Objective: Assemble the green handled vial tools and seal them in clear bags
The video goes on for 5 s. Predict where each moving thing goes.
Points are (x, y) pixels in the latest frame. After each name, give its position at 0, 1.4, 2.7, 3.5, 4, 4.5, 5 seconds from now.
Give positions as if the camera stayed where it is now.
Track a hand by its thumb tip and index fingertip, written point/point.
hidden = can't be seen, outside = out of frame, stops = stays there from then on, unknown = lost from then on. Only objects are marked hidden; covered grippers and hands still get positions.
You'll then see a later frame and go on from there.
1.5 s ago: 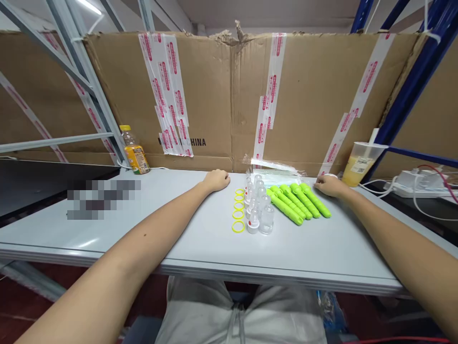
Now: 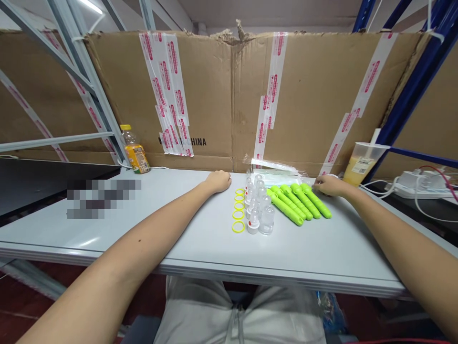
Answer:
green plastic handle: (317, 202) (318, 201) (286, 184) (287, 186) stops
yellow plastic ring: (238, 227) (232, 225) (268, 173) (269, 176) (272, 166) (276, 162) (279, 166)
left hand: (230, 179)/(226, 182) (227, 227)/(228, 221) (272, 165)/(262, 163) (260, 182)/(266, 181) (275, 169)/(267, 170) (279, 168)/(270, 166) (281, 167)/(269, 169)
right hand: (313, 187)/(314, 189) (304, 193)/(312, 191) (281, 184)/(268, 166) (277, 191)/(278, 180) (280, 190)/(279, 172) (282, 192)/(276, 167) (281, 193)/(280, 174)

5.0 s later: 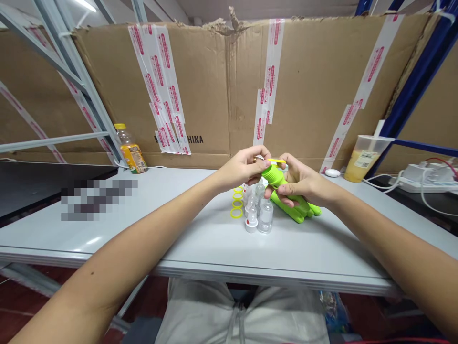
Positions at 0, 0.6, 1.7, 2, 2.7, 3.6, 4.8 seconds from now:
green plastic handle: (286, 186) (291, 182) (299, 178) (302, 175) (307, 173) (293, 173) (297, 172)
yellow plastic ring: (277, 161) (278, 162) (282, 154) (287, 151) (287, 153) (282, 160) (286, 153)
left hand: (278, 163)/(266, 165) (267, 170)/(260, 172) (261, 176)/(270, 167) (263, 179)/(276, 166) (269, 177)/(283, 165) (274, 165)/(285, 164) (273, 161)/(277, 158)
right hand: (279, 191)/(278, 171) (285, 179)/(292, 169) (293, 171)/(294, 158) (298, 169)/(297, 154) (301, 168)/(292, 143) (279, 177)/(281, 161) (285, 159)/(293, 147)

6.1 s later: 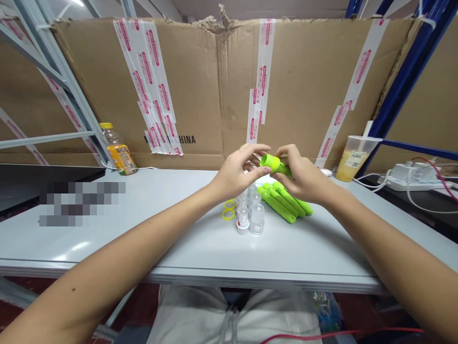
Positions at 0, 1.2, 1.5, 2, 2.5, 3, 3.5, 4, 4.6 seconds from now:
left hand: (273, 171)/(273, 153) (272, 167)/(267, 161) (274, 170)/(268, 163) (275, 168)/(268, 161) (276, 173)/(266, 163) (275, 176)/(274, 158) (270, 170)/(268, 164) (261, 185)/(265, 182) (234, 213)/(238, 209)
right hand: (275, 176)/(276, 160) (269, 175)/(267, 168) (269, 175)/(266, 171) (270, 174)/(268, 168) (272, 174)/(266, 169) (274, 173)/(272, 174) (271, 176)/(268, 168) (279, 169)/(276, 163) (279, 171)/(277, 165)

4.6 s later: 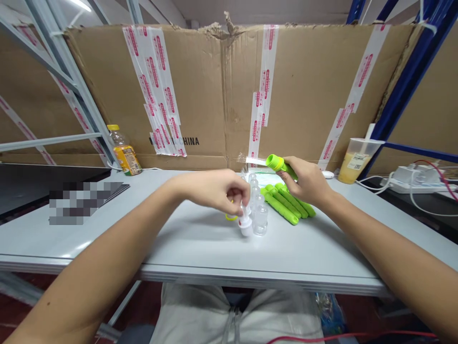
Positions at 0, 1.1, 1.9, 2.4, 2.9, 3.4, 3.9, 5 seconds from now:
green plastic handle: (288, 169) (289, 166) (299, 162) (297, 163) (289, 171) (286, 172) stops
yellow plastic ring: (279, 164) (280, 160) (290, 154) (288, 155) (280, 164) (275, 168) stops
white insert with red dot: (245, 224) (266, 151) (279, 143) (278, 144) (265, 155) (260, 164) stops
clear vial-shaped cap: (260, 222) (260, 222) (262, 221) (271, 215) (244, 157) (251, 162) stops
left hand: (238, 213)/(242, 209) (253, 163)/(246, 149) (259, 219)/(270, 214) (270, 213)/(270, 200) (243, 154)/(232, 150) (249, 159)/(239, 154) (255, 164)/(245, 161) (256, 166)/(249, 171)
right hand: (282, 173)/(279, 166) (282, 169)/(279, 162) (290, 162)/(290, 160) (288, 164)/(289, 161) (281, 173)/(279, 166) (279, 176)/(274, 168) (277, 177)/(270, 168) (280, 174)/(272, 165)

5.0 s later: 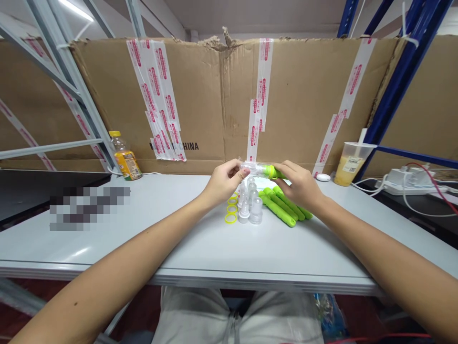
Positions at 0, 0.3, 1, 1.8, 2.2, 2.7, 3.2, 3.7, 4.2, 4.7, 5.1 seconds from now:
green plastic handle: (281, 175) (279, 176) (273, 178) (267, 182) (270, 180) (270, 180) (267, 177) (267, 176) (238, 149) (241, 153) (243, 154)
yellow plastic ring: (270, 172) (269, 172) (265, 177) (260, 181) (263, 178) (262, 179) (259, 175) (258, 175) (222, 152) (227, 156) (229, 157)
white insert with red dot: (256, 169) (255, 170) (246, 178) hidden hidden hidden hidden hidden hidden hidden hidden
clear vial-shaped cap: (251, 168) (250, 169) (243, 178) (248, 181) hidden hidden hidden hidden hidden hidden hidden
left hand: (253, 170)/(246, 175) (253, 169)/(246, 174) (259, 178)/(254, 180) (256, 190)/(248, 183) (257, 186)/(254, 175) (256, 184)/(252, 177) (253, 185)/(250, 174) (255, 182)/(250, 172) (217, 160)/(217, 149) (220, 164)/(225, 152) (220, 164)/(226, 153)
right hand: (277, 178)/(269, 169) (275, 178)/(267, 170) (272, 181)/(261, 173) (268, 185)/(258, 175) (268, 184)/(261, 174) (265, 188)/(259, 178) (268, 182)/(259, 170) (260, 186)/(261, 187) (268, 151)/(265, 154) (265, 172)/(263, 165) (264, 175)/(263, 166)

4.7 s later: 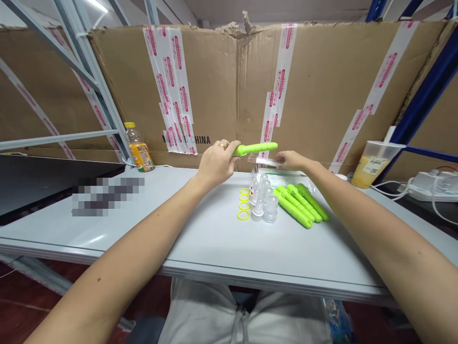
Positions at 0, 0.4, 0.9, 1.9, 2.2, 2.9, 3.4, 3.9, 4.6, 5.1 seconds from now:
green plastic handle: (256, 148) (258, 149) (258, 151) (256, 155) (263, 162) (272, 166) (273, 165) stops
yellow plastic ring: (241, 150) (243, 151) (244, 153) (240, 155) (250, 160) (258, 163) (260, 163) (263, 163) stops
clear plastic bag: (282, 169) (282, 169) (283, 171) (295, 162) (295, 167) (293, 169) stops
left hand: (234, 158)/(239, 146) (234, 159)/(240, 148) (235, 160)/(241, 149) (231, 160)/(238, 151) (243, 168)/(243, 158) (246, 169)/(250, 159) (248, 167)/(248, 160) (256, 168)/(250, 162) stops
right hand: (277, 169)/(275, 162) (276, 172)/(275, 163) (277, 172)/(277, 163) (290, 166)/(287, 153) (286, 173)/(283, 159) (284, 173)/(281, 161) stops

